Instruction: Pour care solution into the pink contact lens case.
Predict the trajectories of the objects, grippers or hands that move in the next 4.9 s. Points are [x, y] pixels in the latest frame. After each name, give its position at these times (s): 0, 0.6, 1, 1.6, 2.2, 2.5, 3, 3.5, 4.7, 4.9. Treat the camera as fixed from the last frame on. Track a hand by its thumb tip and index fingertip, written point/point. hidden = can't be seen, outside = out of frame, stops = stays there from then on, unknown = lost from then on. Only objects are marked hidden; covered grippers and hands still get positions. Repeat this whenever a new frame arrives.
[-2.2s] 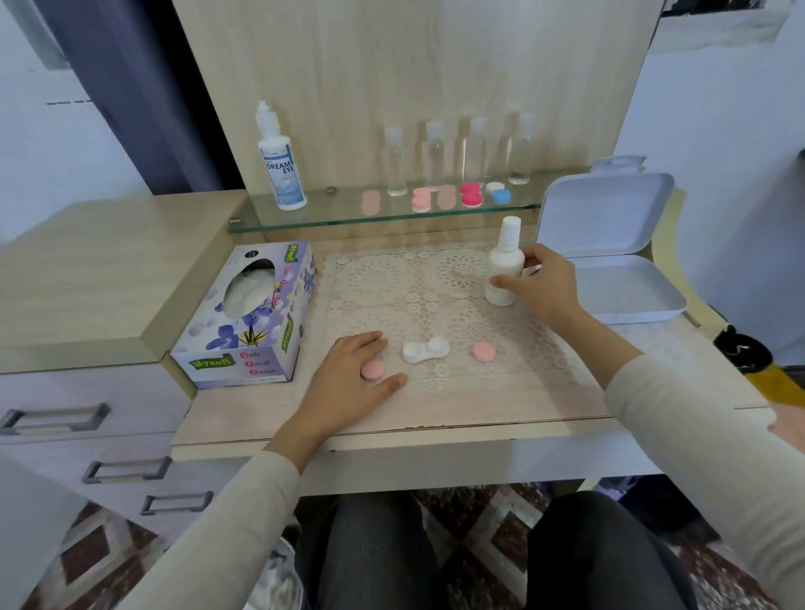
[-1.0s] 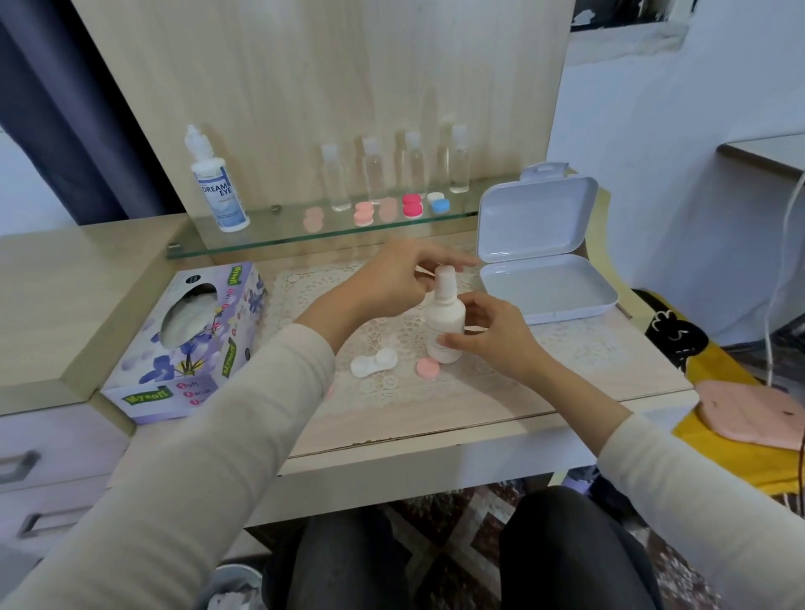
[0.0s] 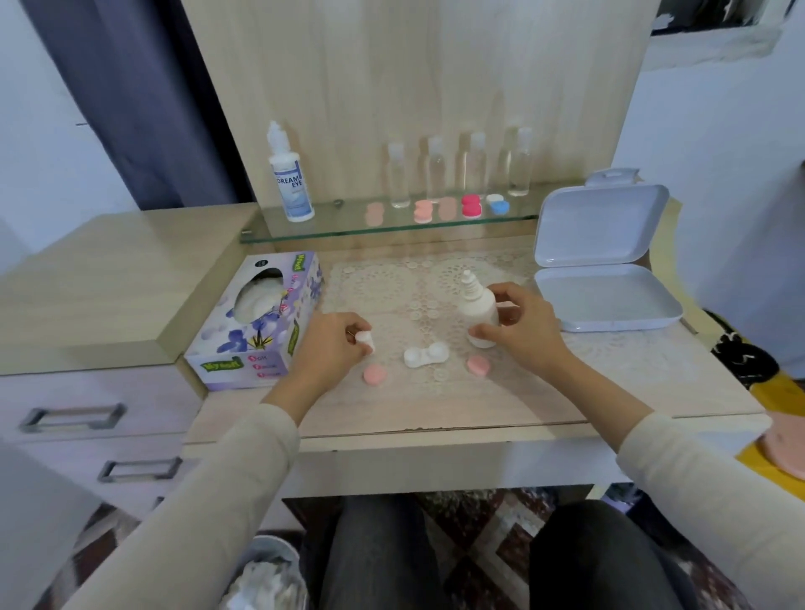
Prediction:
small white solution bottle: [479, 314] [458, 327] [458, 330] [450, 330] [452, 328] [452, 326] [452, 326] [471, 324] [477, 322] [478, 323]
left hand: [367, 348]/[368, 331] [420, 362]/[406, 341] [419, 362]/[412, 348] [419, 361]/[412, 347] [419, 361]/[410, 346] stops
right hand: [467, 329]/[479, 297] [477, 335]/[458, 302] [480, 328]/[449, 303] [468, 325]/[437, 302] [470, 323]/[439, 301] [469, 323]/[438, 297] [467, 322]/[438, 297] [484, 329]/[457, 296] [489, 326]/[464, 294] [491, 326]/[467, 296]

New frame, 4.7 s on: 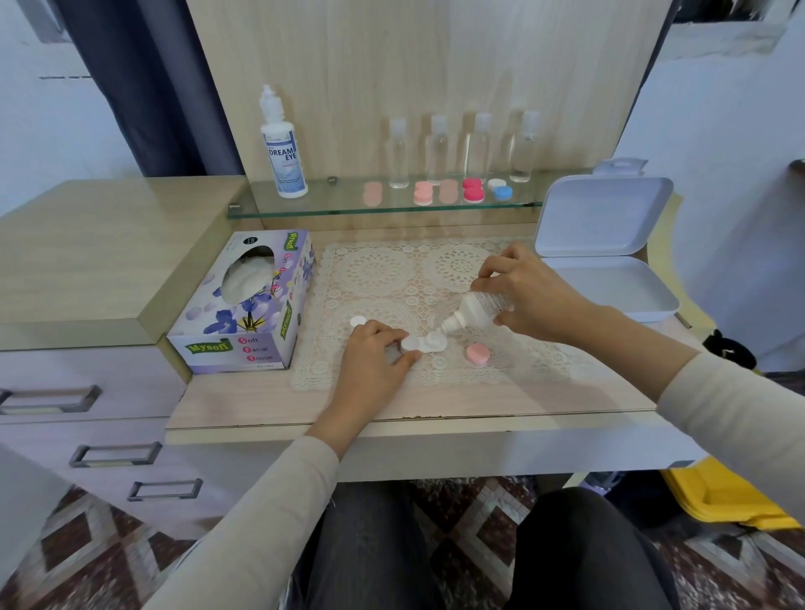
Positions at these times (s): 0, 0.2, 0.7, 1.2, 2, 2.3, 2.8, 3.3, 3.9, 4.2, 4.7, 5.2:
small white solution bottle: [478, 309] [479, 310] [491, 310] [516, 309] [520, 311] [518, 310] [518, 312] [518, 312] [514, 309] [517, 264] [508, 260] [509, 260]
white bottle cap: [357, 322] [357, 322] [357, 322] [362, 330] [529, 248] [532, 260] [532, 260] [532, 258] [521, 262] [530, 219] [519, 218] [518, 218]
light pink lens case lid: hidden hidden hidden [371, 360] [371, 360] [371, 360] [371, 360] [371, 360] [371, 360] [370, 359] [370, 358] [394, 337]
left hand: [417, 348]/[405, 330] [418, 348]/[405, 328] [416, 348]/[400, 322] [360, 336]/[368, 310] [535, 253]/[544, 231] [529, 270]/[548, 236] [536, 274]/[560, 250] [550, 268]/[537, 251] [447, 280]/[453, 273] [402, 354]/[393, 326] [386, 372]/[385, 337] [404, 344]/[397, 326]
right hand: [491, 314]/[466, 280] [492, 315]/[469, 282] [493, 333]/[487, 290] [506, 323]/[525, 281] [506, 322]/[531, 280] [505, 321]/[529, 278] [506, 321]/[528, 278] [506, 322]/[529, 277] [502, 318]/[518, 276] [503, 267]/[529, 237] [490, 264]/[537, 226] [428, 345]/[428, 321]

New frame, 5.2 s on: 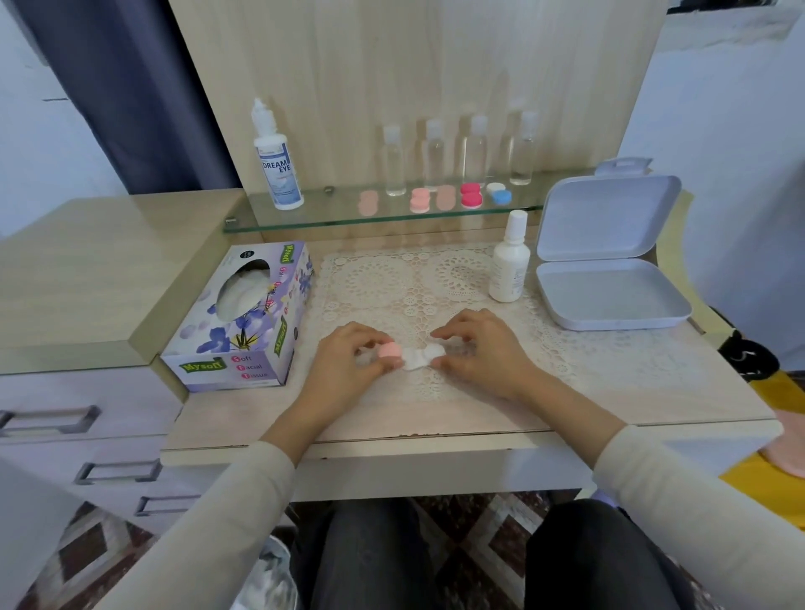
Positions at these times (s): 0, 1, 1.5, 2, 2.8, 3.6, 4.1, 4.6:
light pink lens case lid: [390, 351] [411, 355] stops
left hand: [401, 358]/[394, 339] [427, 364]/[410, 339] [429, 356]/[408, 345] [424, 360]/[413, 340] [420, 363]/[416, 343] stops
right hand: [427, 358]/[427, 332] [429, 357]/[427, 340] [428, 355]/[427, 337] [443, 367]/[444, 333] [436, 351]/[423, 342] [437, 355]/[431, 342] [440, 354]/[448, 350] [443, 356]/[422, 348]

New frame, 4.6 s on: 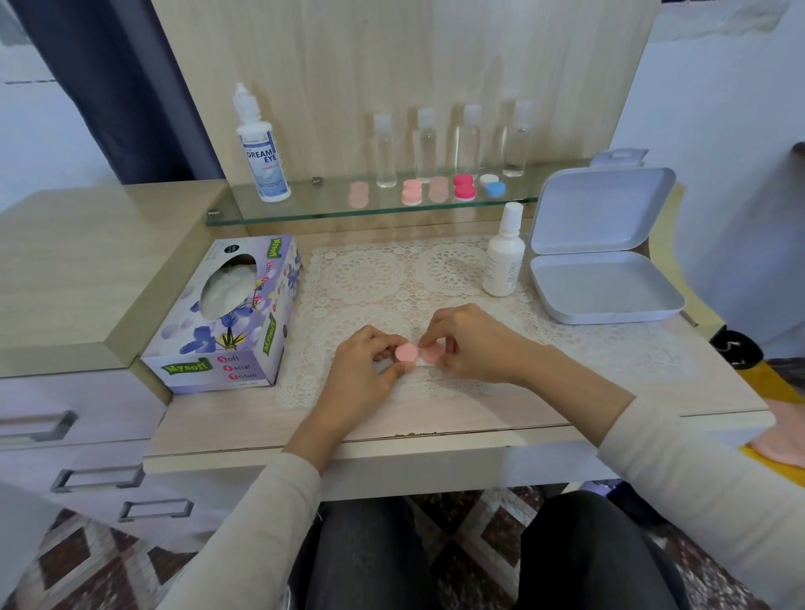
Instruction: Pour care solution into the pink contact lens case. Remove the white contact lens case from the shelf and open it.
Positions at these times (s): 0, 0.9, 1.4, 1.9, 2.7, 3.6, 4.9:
white contact lens case base: [420, 360] [400, 232] [389, 213] [379, 197] [384, 200] stops
light pink lens case lid: [406, 352] [400, 221] [389, 203] [379, 186] stops
light pink lens case lid: [431, 353] [406, 232] [393, 211] [382, 193] stops
white contact lens case base: [411, 199] [411, 199] hidden hidden hidden [414, 264] [430, 366]
light pink lens case lid: [411, 185] [411, 185] hidden hidden hidden [406, 256] [418, 360]
light pink lens case lid: [411, 195] [411, 195] hidden hidden [408, 191] [425, 261] [444, 357]
left hand: [412, 360]/[411, 337] [366, 331]/[351, 307] [366, 329]/[353, 305] [366, 327]/[353, 302] [365, 327]/[352, 302] [364, 330]/[353, 306] [442, 379]/[412, 353]
right hand: [438, 352]/[416, 345] [407, 232]/[411, 235] [387, 182]/[397, 190] [381, 191]/[386, 192] [404, 190]/[398, 182] [422, 260]/[411, 246] [435, 366]/[433, 353]

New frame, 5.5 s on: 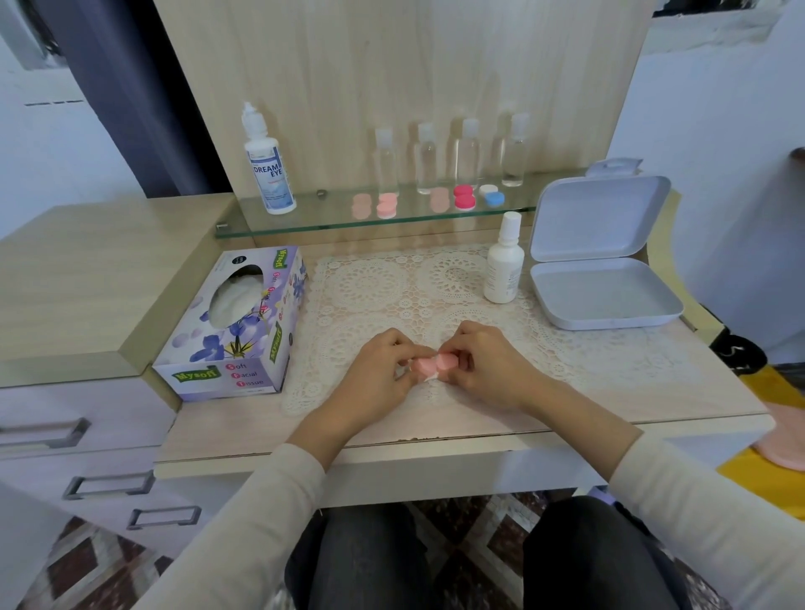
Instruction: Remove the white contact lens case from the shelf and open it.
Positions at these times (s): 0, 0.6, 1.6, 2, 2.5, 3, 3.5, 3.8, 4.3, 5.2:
white contact lens case base: [434, 374] [427, 368] [426, 369] [427, 369] [427, 369] [425, 368] [434, 367] [434, 366] [447, 350] [606, 281]
light pink lens case lid: [424, 365] [395, 361] [393, 377] stops
light pink lens case lid: [447, 361] [446, 362] [445, 362] [445, 367] [448, 364] [444, 364] [475, 365] stops
left hand: [428, 366]/[439, 344] [404, 369]/[398, 349] [432, 375]/[423, 360] [429, 376]/[422, 359] [429, 375]/[422, 355] [429, 374]/[424, 358] [427, 374]/[423, 353] [427, 374]/[424, 353] [429, 363]/[413, 333] [513, 359]/[502, 334]
right hand: [435, 369]/[434, 357] [436, 371]/[434, 356] [444, 370]/[434, 359] [454, 368]/[429, 361] [437, 371]/[436, 346] [442, 365]/[428, 352] [469, 362]/[467, 352] [443, 373]/[440, 351] [459, 356]/[456, 344] [616, 285]/[622, 272]

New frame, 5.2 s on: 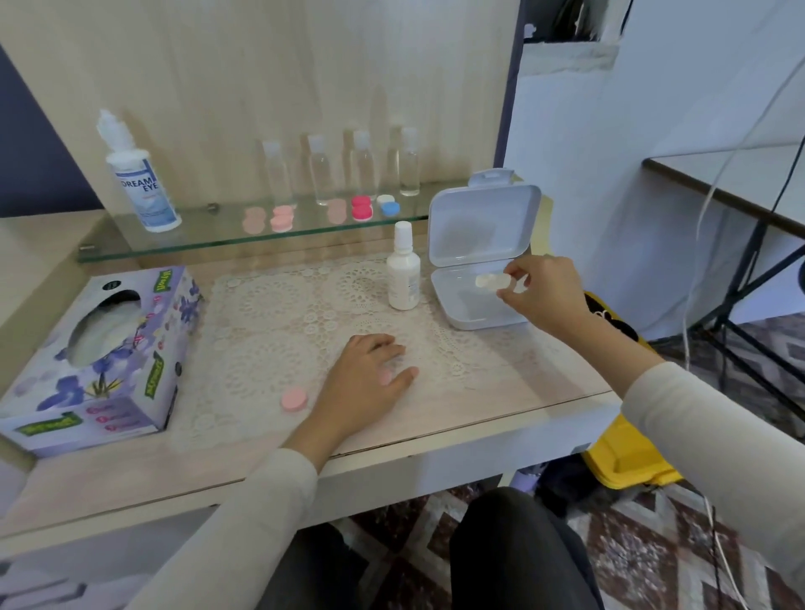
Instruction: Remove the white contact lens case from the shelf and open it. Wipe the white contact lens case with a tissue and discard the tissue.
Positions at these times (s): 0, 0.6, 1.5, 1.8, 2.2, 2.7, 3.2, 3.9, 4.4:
white contact lens case base: [493, 282] [484, 281] [476, 285] [396, 319] [321, 373] [314, 381] stops
white tissue: [106, 332] [106, 332] [106, 332] [106, 332] [106, 332] [106, 332] [106, 332] [123, 322] [100, 296]
left hand: [414, 364]/[405, 340] [411, 361]/[403, 341] [390, 349]/[390, 350] [350, 350]/[353, 339] [307, 401]/[285, 367] [263, 366]/[255, 340] [104, 333]/[104, 325] [125, 321]/[129, 316] [118, 266]/[116, 266]
right hand: [502, 285]/[507, 273] [507, 292]/[481, 280] [484, 287]/[484, 277] [407, 318]/[410, 302] [334, 366]/[333, 357] [303, 348]/[310, 329] [259, 352]/[271, 347] [249, 351]/[245, 328] [246, 330]/[241, 311]

